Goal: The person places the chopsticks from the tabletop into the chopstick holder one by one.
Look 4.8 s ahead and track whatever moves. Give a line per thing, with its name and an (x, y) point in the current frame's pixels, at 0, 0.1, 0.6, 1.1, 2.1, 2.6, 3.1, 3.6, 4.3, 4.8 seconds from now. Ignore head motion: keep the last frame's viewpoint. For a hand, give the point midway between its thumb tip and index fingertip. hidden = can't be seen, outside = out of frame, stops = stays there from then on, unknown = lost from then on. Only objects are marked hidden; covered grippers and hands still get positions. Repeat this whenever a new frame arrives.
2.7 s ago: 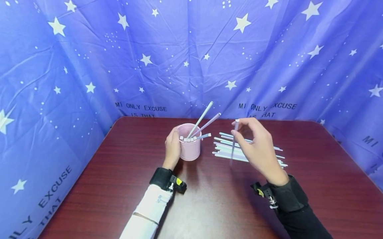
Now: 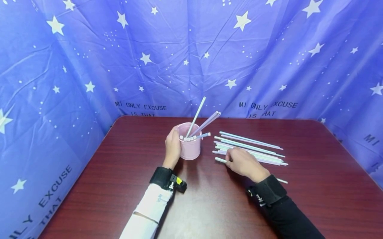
green chopstick: (250, 170) (247, 171) (242, 163) (238, 131) (212, 134) (206, 130) stops
right hand: (230, 163) (230, 160) (233, 139) (257, 117) (231, 125) (225, 129) (224, 130) (228, 149) (231, 160) (232, 159)

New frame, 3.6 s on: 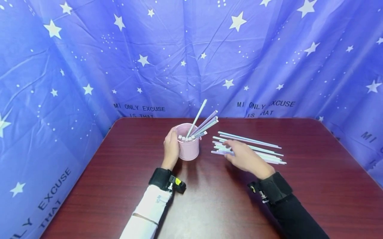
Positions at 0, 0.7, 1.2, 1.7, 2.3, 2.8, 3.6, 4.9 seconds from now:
purple chopstick: (244, 158) (244, 160) (244, 161) (239, 153) (236, 126) (218, 129) (203, 126) (203, 126)
purple chopstick: hidden hidden (251, 159) (251, 159) (251, 159) (251, 159) (251, 159) (242, 161)
right hand: (226, 149) (230, 159) (231, 159) (229, 139) (247, 121) (237, 121) (231, 159) (228, 141)

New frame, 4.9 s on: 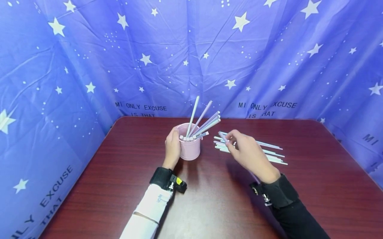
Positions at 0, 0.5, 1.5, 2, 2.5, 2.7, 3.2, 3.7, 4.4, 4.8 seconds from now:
purple chopstick: (244, 161) (234, 134) (205, 126) (205, 126) hidden hidden hidden hidden hidden hidden
green chopstick: hidden hidden (252, 157) (252, 157) (252, 157) (252, 157) (254, 165) (257, 180) (245, 163) (239, 129)
right hand: (230, 141) (246, 121) (239, 121) (230, 140) (230, 155) (230, 157) (232, 168) (235, 168) (233, 143) (254, 119)

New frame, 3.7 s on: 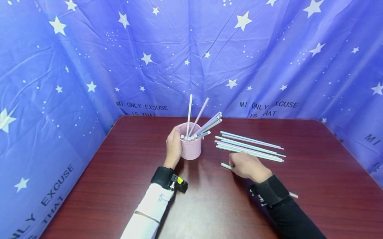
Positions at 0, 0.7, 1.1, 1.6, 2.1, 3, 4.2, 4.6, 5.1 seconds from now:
green chopstick: (258, 180) (247, 163) (240, 129) (223, 126) (206, 129) (206, 129) hidden hidden hidden
green chopstick: (249, 153) (249, 153) (249, 153) (249, 153) (249, 153) (249, 154) (247, 159) (240, 133) (240, 120)
right hand: (236, 168) (234, 143) (256, 119) (244, 123) (234, 126) (233, 151) (237, 148) (250, 123) (256, 117)

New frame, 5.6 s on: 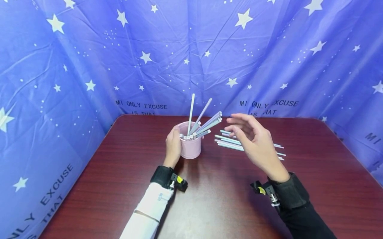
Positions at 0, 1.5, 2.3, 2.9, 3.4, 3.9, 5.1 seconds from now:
blue chopstick: (249, 151) (248, 163) (244, 155) (241, 124) (214, 126) (213, 126) (207, 127)
right hand: (234, 123) (235, 160) (237, 143) (254, 119) (239, 121) (239, 121) (239, 145)

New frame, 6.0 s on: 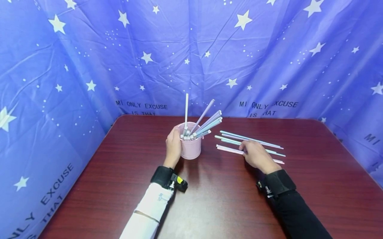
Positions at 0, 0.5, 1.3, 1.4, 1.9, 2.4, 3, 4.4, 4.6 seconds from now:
purple chopstick: (249, 154) (251, 148) (249, 121) (247, 121) (232, 122) (207, 123) stops
pink chopstick: (250, 155) (250, 155) (250, 155) (250, 155) (250, 155) (250, 155) (250, 155) (238, 135) (239, 123)
right hand: (245, 153) (246, 144) (250, 120) (249, 119) (235, 121) (234, 118) (234, 152) (243, 126) (249, 117)

